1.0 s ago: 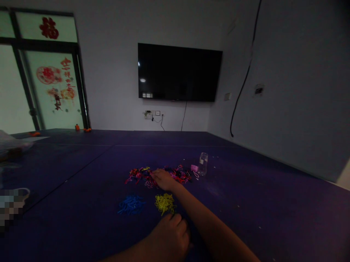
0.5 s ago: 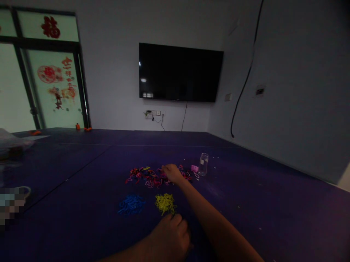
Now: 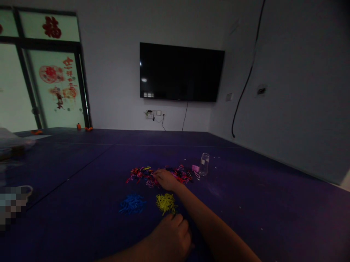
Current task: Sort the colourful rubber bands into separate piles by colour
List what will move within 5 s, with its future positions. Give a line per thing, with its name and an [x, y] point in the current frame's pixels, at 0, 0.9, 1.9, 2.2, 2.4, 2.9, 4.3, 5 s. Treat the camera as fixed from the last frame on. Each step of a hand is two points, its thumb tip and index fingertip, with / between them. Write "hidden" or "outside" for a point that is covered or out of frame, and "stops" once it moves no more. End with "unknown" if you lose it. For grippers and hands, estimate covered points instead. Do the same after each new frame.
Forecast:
left hand: [193, 249]/[186, 238] [161, 175]/[162, 174] [156, 179]/[158, 181] [154, 186]/[156, 188] [152, 176]/[155, 179] [151, 176]/[153, 177] [150, 175]/[153, 178] [156, 175]/[156, 179]
right hand: [153, 176]/[151, 179] [173, 172]/[170, 171] [170, 175]/[165, 173] stops

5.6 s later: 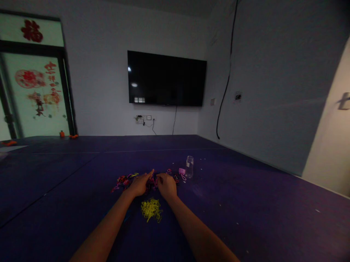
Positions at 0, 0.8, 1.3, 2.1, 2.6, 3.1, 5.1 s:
yellow rubber band: hidden hidden [142, 180] [147, 196] hidden hidden hidden
left hand: [141, 187]/[153, 173] [137, 183]/[144, 181] [136, 185]/[143, 182] [148, 194]/[149, 195] [123, 170]/[128, 171] unknown

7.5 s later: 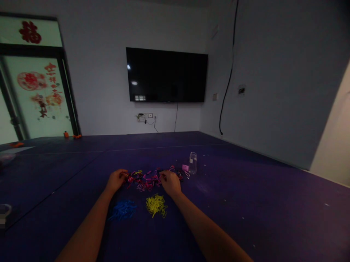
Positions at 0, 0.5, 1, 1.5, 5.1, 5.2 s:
left hand: [126, 175]/[128, 174] [125, 175]/[126, 173] [126, 176]/[128, 174] [126, 169]/[125, 168] [124, 175]/[126, 179] [120, 176]/[122, 179]

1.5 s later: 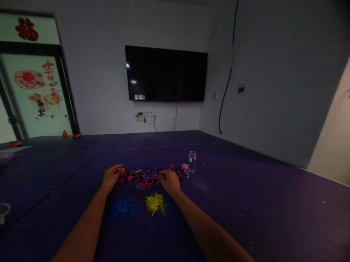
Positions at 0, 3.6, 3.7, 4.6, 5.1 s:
left hand: [125, 168]/[124, 167] [124, 174]/[126, 178] [119, 175]/[122, 178] [125, 173]/[127, 176] [128, 171]/[129, 173]

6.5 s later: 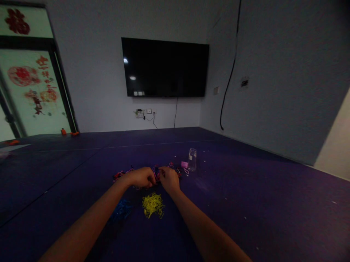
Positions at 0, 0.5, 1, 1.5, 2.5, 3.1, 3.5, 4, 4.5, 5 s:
left hand: [147, 188]/[155, 191] [153, 193]/[158, 197] [153, 193]/[153, 199] [163, 195]/[163, 200] [126, 176]/[134, 175] [136, 168]/[138, 170] [133, 170]/[137, 169] [135, 174]/[139, 175] [135, 173]/[141, 172] [136, 174]/[138, 177]

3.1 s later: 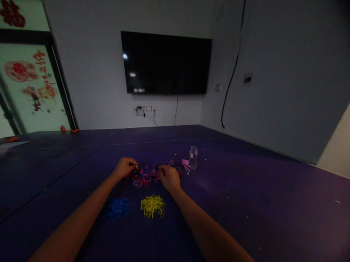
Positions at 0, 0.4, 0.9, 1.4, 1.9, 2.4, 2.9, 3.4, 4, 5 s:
left hand: [136, 166]/[138, 167] [133, 167]/[137, 166] [135, 172]/[139, 172] [135, 171]/[141, 170] [136, 172]/[138, 174] [135, 167]/[136, 170] [135, 171]/[137, 172] [136, 173]/[137, 175] [136, 167]/[137, 168] [146, 203]/[160, 196]
right hand: [161, 171]/[157, 169] [161, 171]/[157, 169] [161, 171]/[157, 169] [161, 171]/[156, 169] [161, 171]/[156, 169] [161, 171]/[156, 169] [161, 171]/[157, 169] [161, 171]/[156, 169] [161, 171]/[156, 169] [169, 197]/[155, 192]

